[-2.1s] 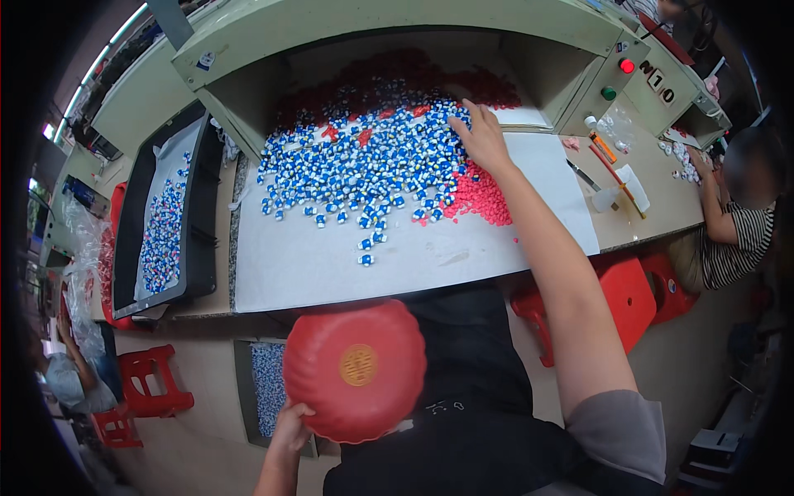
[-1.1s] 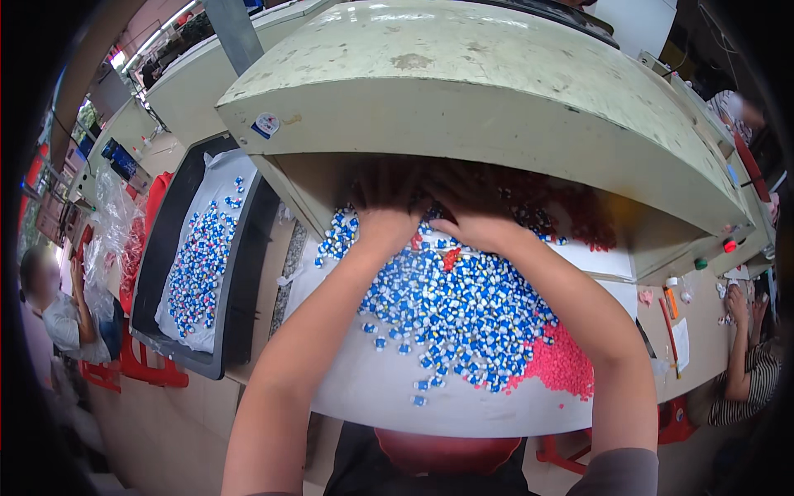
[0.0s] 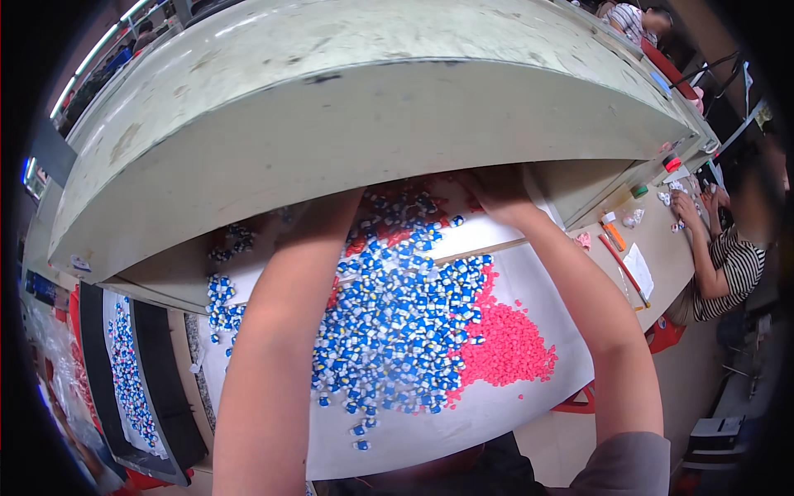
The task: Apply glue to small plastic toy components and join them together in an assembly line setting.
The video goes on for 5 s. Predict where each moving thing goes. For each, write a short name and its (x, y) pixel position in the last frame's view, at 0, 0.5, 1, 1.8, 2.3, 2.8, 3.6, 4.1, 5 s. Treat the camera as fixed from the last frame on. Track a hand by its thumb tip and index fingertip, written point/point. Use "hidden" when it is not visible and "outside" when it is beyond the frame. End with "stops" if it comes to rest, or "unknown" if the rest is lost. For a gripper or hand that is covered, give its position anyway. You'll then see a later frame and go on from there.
left hand: (408, 147)/(394, 130) (399, 151)/(391, 131) (302, 147)/(301, 133) (254, 244)/(258, 226) (235, 161)/(229, 144) (233, 219)/(240, 199) (254, 224)/(250, 213) (247, 275)/(241, 249) (241, 271)/(243, 262)
right hand: (466, 176)/(467, 154) (468, 166)/(471, 147) (469, 211)/(462, 192) (373, 280)/(369, 263) (252, 201)/(247, 186) (271, 183)/(261, 173) (302, 168)/(291, 155) (311, 169)/(300, 159) (287, 179)/(281, 175)

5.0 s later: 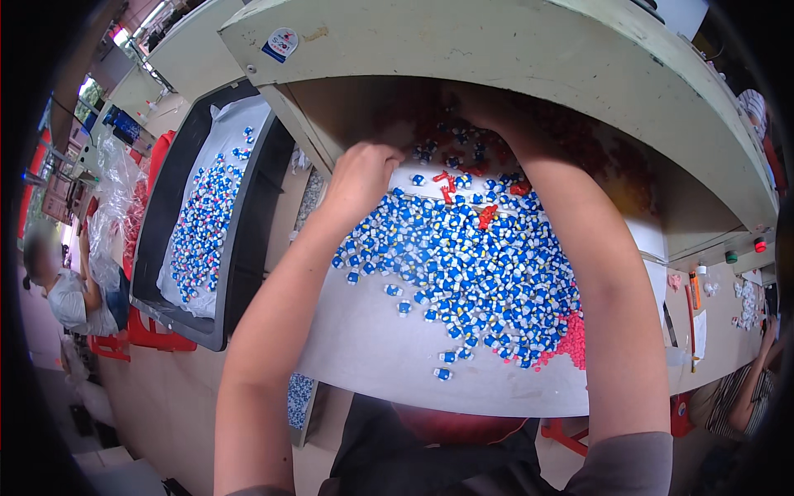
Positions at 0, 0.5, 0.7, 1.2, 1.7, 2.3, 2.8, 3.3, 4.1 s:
left hand: (391, 163)/(394, 158) (424, 154)/(422, 142) (428, 160)/(424, 140) (401, 161)/(405, 150) (472, 222)/(475, 205) (482, 223)/(471, 209) (468, 113)/(467, 109) (450, 120)/(453, 115) (476, 110)/(481, 97)
right hand: (454, 108)/(450, 101) (486, 204)/(471, 191) (472, 139)/(466, 136) (441, 117)/(438, 115) (501, 245)/(505, 238) (530, 161)/(526, 146) (555, 178)/(552, 159) (523, 97)/(522, 84) (525, 113)/(526, 102)

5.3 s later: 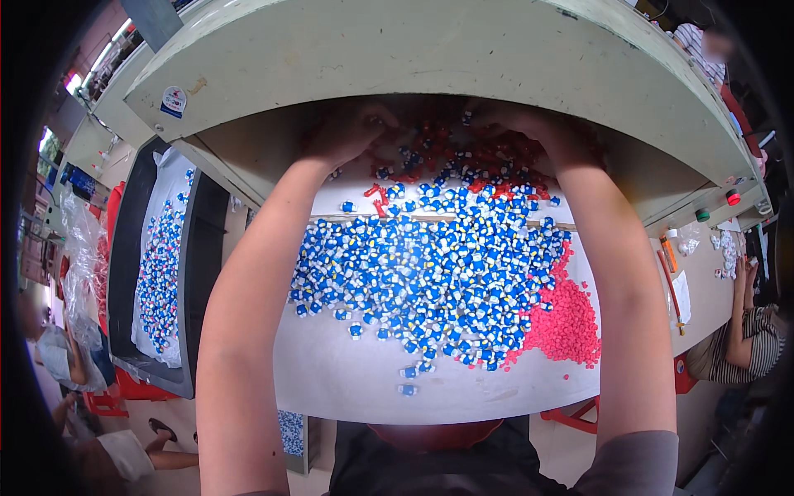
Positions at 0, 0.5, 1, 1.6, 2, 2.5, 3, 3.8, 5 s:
left hand: (385, 132)/(390, 126) (387, 182)/(388, 173) (413, 122)/(413, 112) (379, 172)/(384, 157) (377, 216)/(380, 200) (425, 138)/(429, 131) (423, 167)/(431, 154) (351, 210)/(356, 182) (440, 199)/(441, 188)
right hand: (476, 123)/(471, 107) (488, 148)/(476, 135) (508, 151)/(507, 147) (590, 344)/(577, 335) (560, 209)/(563, 200) (508, 178)/(502, 163) (469, 160)/(463, 154) (448, 175)/(439, 161) (482, 175)/(476, 164)

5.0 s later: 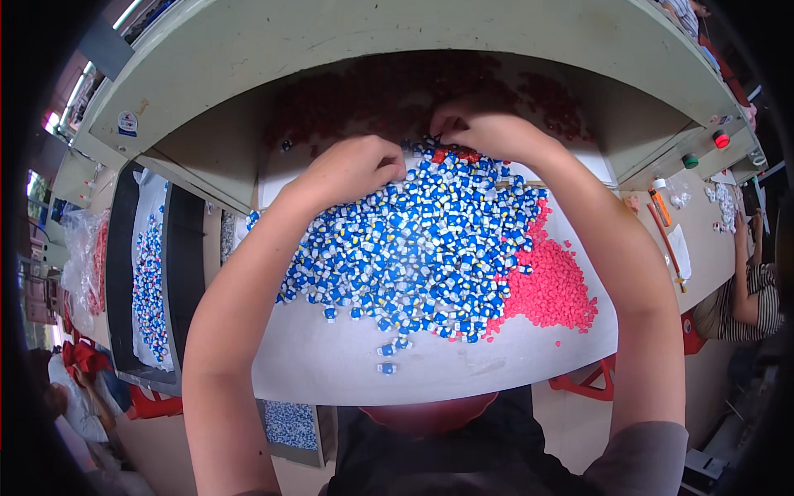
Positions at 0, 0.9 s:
left hand: (402, 173)/(404, 162) (435, 178)/(431, 169)
right hand: (442, 143)/(436, 133) (485, 147)/(478, 135)

